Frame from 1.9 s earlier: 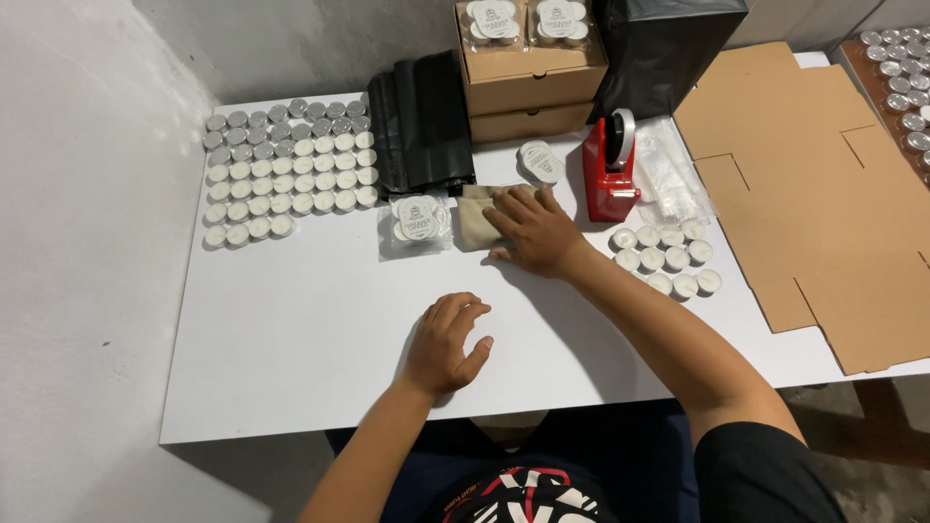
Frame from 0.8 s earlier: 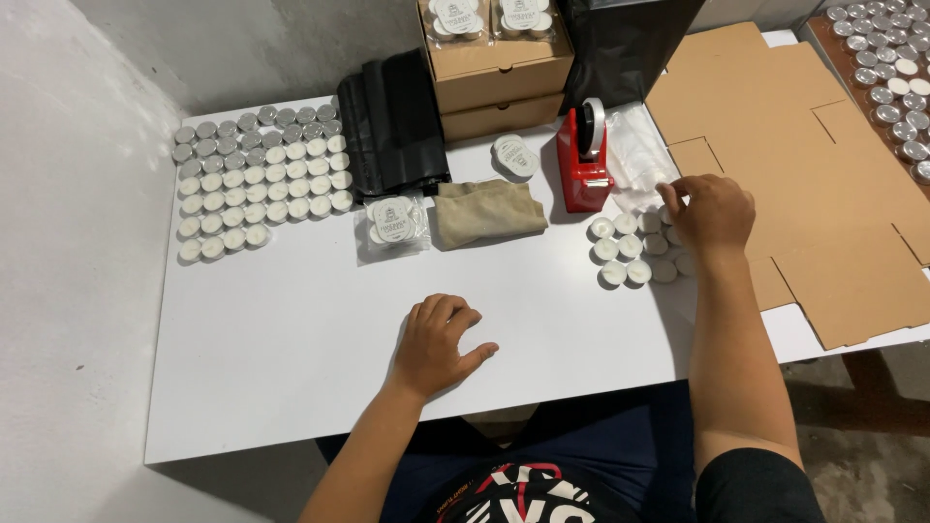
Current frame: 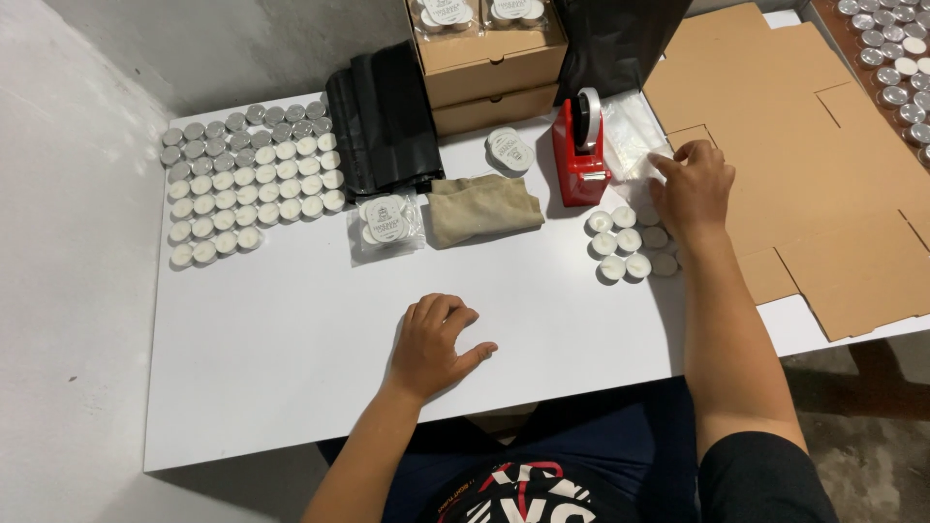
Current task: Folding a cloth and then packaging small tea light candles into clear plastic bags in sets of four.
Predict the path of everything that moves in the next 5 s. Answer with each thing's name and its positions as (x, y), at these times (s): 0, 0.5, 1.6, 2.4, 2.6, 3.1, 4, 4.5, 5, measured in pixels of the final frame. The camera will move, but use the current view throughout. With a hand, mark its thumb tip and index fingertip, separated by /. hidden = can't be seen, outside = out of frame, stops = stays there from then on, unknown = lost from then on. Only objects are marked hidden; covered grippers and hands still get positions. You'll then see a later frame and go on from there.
clear plastic bag: (635, 145) (639, 145) (735, 184) (506, 271) (486, 281) (474, 289) stops
clear plastic bag: hidden hidden (728, 184) (539, 244) (528, 252) (513, 254) (504, 266) (504, 270) (501, 292)
left hand: (497, 346)/(471, 323) (497, 347)/(471, 322) (490, 344)/(469, 325) (465, 274)/(469, 266) (446, 267)/(455, 266) (426, 265)/(436, 263) (420, 267)/(432, 264) (435, 256)/(406, 232) (476, 289)/(489, 272)
right hand: (659, 180)/(655, 162) (664, 175)/(662, 174) (832, 155)/(826, 156) (582, 198)/(585, 195) (568, 217)/(572, 209) (561, 263)/(533, 233) (523, 281)/(522, 279) (523, 281)/(527, 288) (512, 296)/(518, 296)

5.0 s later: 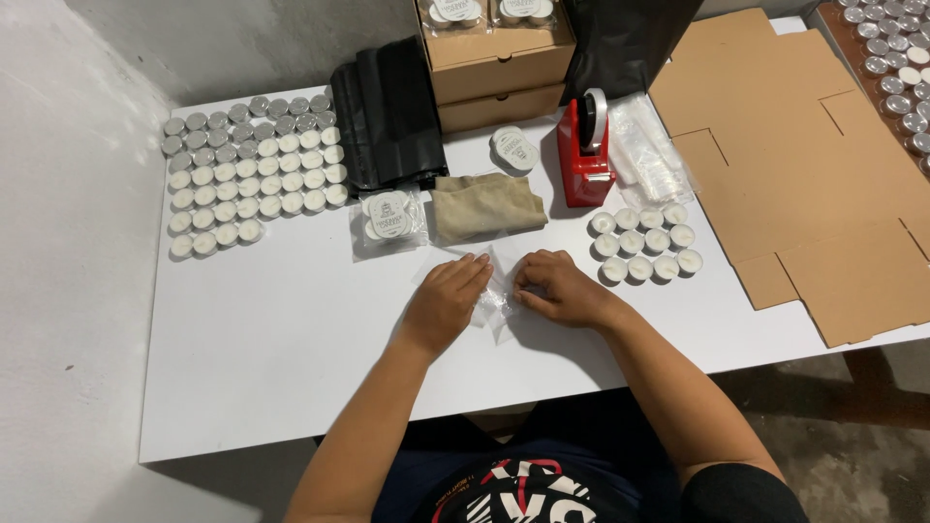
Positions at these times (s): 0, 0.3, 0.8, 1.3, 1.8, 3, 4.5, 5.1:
clear plastic bag: (472, 291) (472, 291) (468, 284) (468, 275) (466, 272) (490, 298) (485, 293) (490, 290)
clear plastic bag: (504, 291) (504, 291) (516, 291) (521, 213) stops
left hand: (479, 287)/(491, 271) (472, 289)/(490, 268) (468, 276)/(482, 264) (480, 281)/(489, 275) (485, 279)/(489, 277) (484, 274)/(467, 317) (471, 273)/(456, 249) (503, 321)/(504, 256)
right hand: (514, 295)/(520, 295) (517, 296)/(522, 297) (531, 285)/(530, 279) (540, 226)/(538, 201) (551, 261)/(538, 217) (502, 279)/(505, 287) (527, 257)/(519, 260) (513, 280)/(507, 268)

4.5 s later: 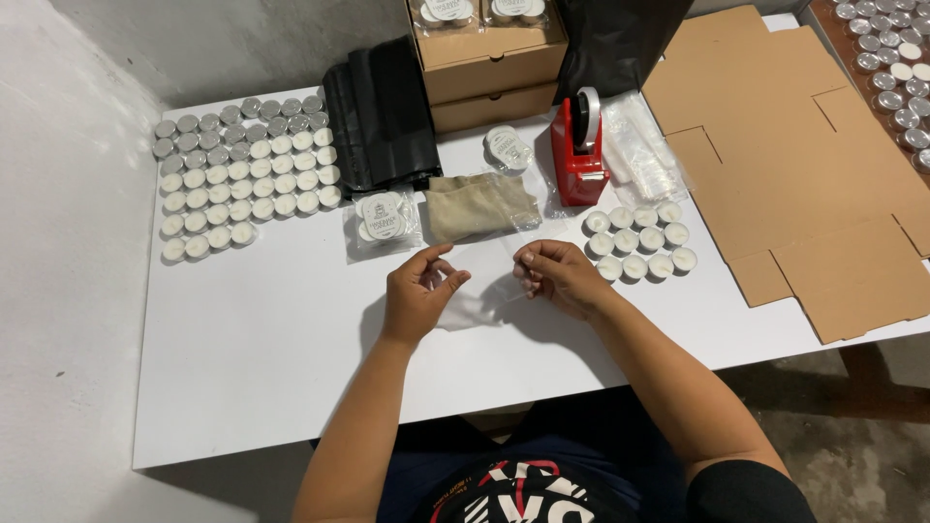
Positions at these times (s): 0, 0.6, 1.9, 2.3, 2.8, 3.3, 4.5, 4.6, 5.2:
clear plastic bag: (480, 293) (484, 290) (476, 272) (469, 273) (468, 272) (471, 269) stops
white tea light candle: (609, 267) (609, 267) (609, 267) (609, 269) (537, 306) (505, 296) (515, 305) (514, 305) (514, 319)
left hand: (466, 274)/(450, 250) (499, 321)/(499, 256) (474, 294)/(480, 300) (484, 296)/(476, 298) (486, 295)/(480, 298) (491, 306)/(489, 302) (518, 361)/(499, 310) stops
right hand: (521, 257)/(514, 260) (508, 280)/(502, 269) (516, 294)/(508, 283) (612, 285)/(617, 265) (543, 321)/(534, 299) (512, 311)/(515, 292) (516, 316)/(521, 303) (516, 318)/(519, 305) (518, 336)/(520, 313)

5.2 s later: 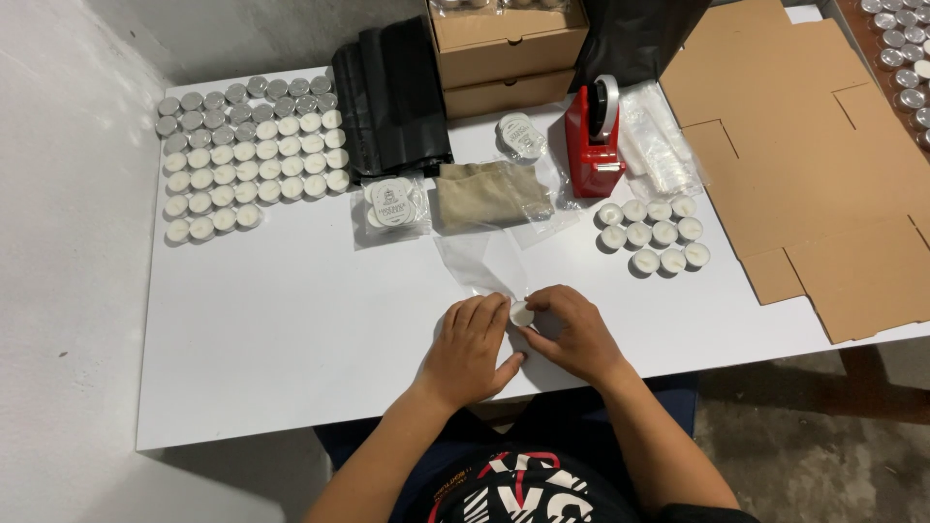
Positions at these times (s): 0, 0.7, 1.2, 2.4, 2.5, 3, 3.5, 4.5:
clear plastic bag: (484, 264) (483, 264) (482, 267) (467, 274) stops
left hand: (523, 355)/(507, 304) (518, 358)/(506, 305) (517, 358)/(505, 303) (516, 339)/(514, 310) (513, 333)/(511, 309) (491, 311)/(495, 302) (494, 318)/(494, 300) (495, 320)/(500, 301)
right hand: (525, 329)/(528, 306) (520, 321)/(527, 294) (524, 321)/(522, 297) (520, 315)/(527, 269) (516, 321)/(527, 268) (527, 312)/(522, 282) (518, 327)/(517, 299) (519, 324)/(514, 293)

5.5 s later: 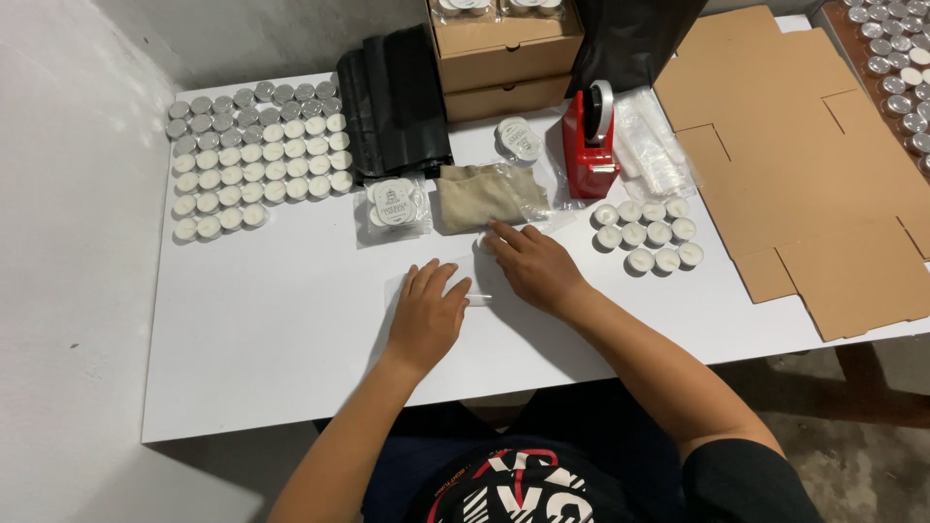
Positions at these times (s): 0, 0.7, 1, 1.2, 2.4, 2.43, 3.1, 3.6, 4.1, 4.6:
clear plastic bag: (453, 288) (496, 273) (488, 298) (484, 263) (505, 229) (505, 230) (491, 220) (493, 224) (488, 232) (493, 232)
white tea light candle: (487, 244) hidden hidden hidden hidden hidden (535, 252) (510, 285) (496, 279) (500, 265)
left hand: (465, 301)/(466, 283) (488, 255)/(502, 254) (498, 275)/(506, 270) (469, 265)/(445, 238) (502, 270)/(462, 225) (501, 270)/(462, 225) (482, 254)/(449, 230) (473, 255)/(440, 237) (475, 254)/(443, 238) (482, 254)/(454, 235)
right hand: (503, 258)/(491, 242) (523, 242)/(506, 238) (509, 266)/(514, 277) (525, 238)/(533, 253) (507, 243)/(517, 264) (506, 243)/(516, 264) (542, 252)/(526, 241) (504, 297)/(501, 273) (494, 285)/(486, 252) (500, 267)/(501, 242)

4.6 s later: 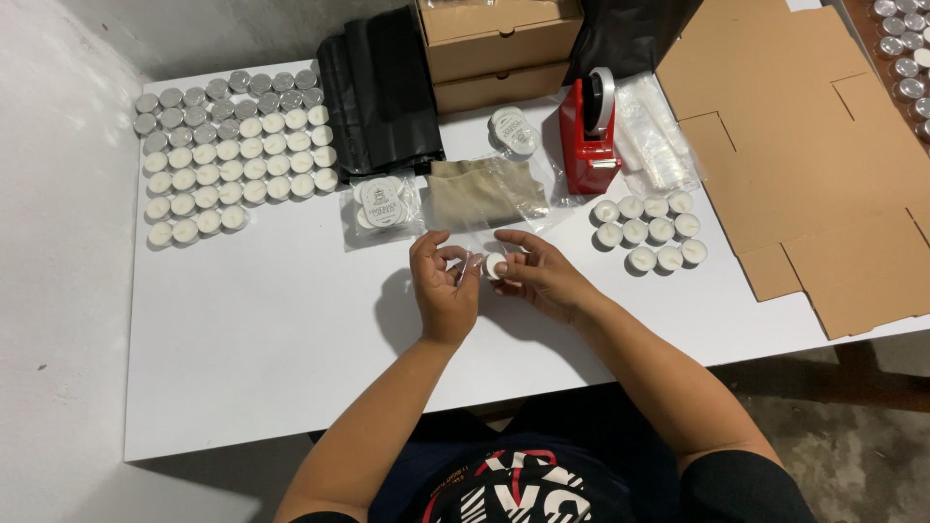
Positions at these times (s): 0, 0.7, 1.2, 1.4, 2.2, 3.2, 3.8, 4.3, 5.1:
clear plastic bag: (487, 232) (493, 233) (490, 234) (491, 236) (487, 244) (491, 270) (479, 264) (473, 269) (473, 267)
white tea light candle: (496, 266) (500, 243) (497, 221) (497, 223) (499, 230) (501, 261) (494, 257) (482, 252) (481, 250)
white tea light candle: (609, 235) (609, 235) (609, 235) (609, 235) (582, 250) (519, 318) (502, 298) (460, 265) (459, 263)
white tea light candle: (641, 259) (641, 259) (641, 259) (641, 259) (641, 259) (641, 259) (641, 259) (641, 259) (519, 307)
left hand: (476, 256)/(446, 237) (484, 265)/(460, 237) (487, 264)/(453, 249) (497, 271)/(460, 244) (488, 272)/(462, 239) (491, 312)/(487, 311) (493, 308)/(492, 309) stops
right hand: (495, 269)/(496, 240) (505, 243)/(503, 266) (514, 250)/(517, 274) (512, 258)/(518, 273) (582, 261)/(587, 247) (525, 332)/(518, 313) (518, 317)/(521, 305) (524, 316)/(522, 305) (517, 321)/(520, 307)

